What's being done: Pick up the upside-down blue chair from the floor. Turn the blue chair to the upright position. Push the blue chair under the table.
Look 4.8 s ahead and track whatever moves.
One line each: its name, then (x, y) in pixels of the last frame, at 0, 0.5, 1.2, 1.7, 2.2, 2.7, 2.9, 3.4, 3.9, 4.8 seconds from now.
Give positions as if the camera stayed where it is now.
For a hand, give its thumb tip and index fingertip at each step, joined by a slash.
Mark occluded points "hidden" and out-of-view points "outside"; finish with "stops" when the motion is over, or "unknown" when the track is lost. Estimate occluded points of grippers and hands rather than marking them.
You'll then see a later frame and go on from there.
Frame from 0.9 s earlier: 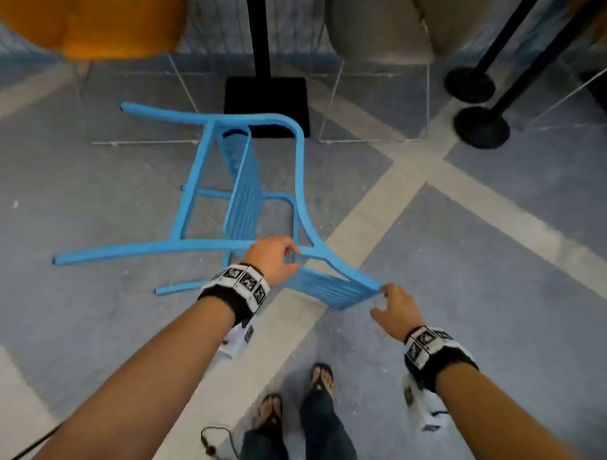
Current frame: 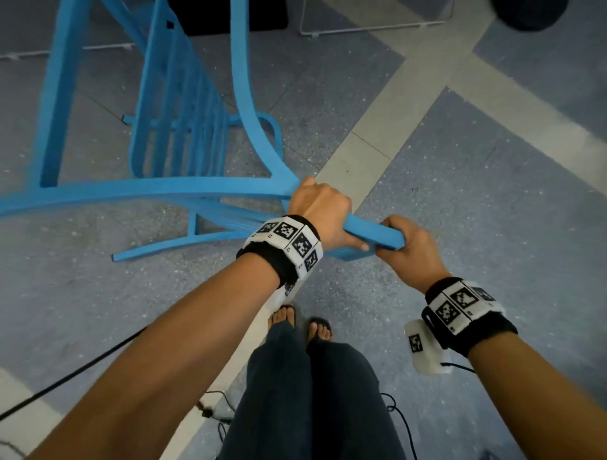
blue slatted chair: (194, 152) (46, 19) hidden outside outside (30, 225) (10, 152) outside outside outside
left hand: (371, 245)/(340, 222) outside unknown
right hand: (375, 249)/(380, 241) (364, 214)/(388, 216) unknown

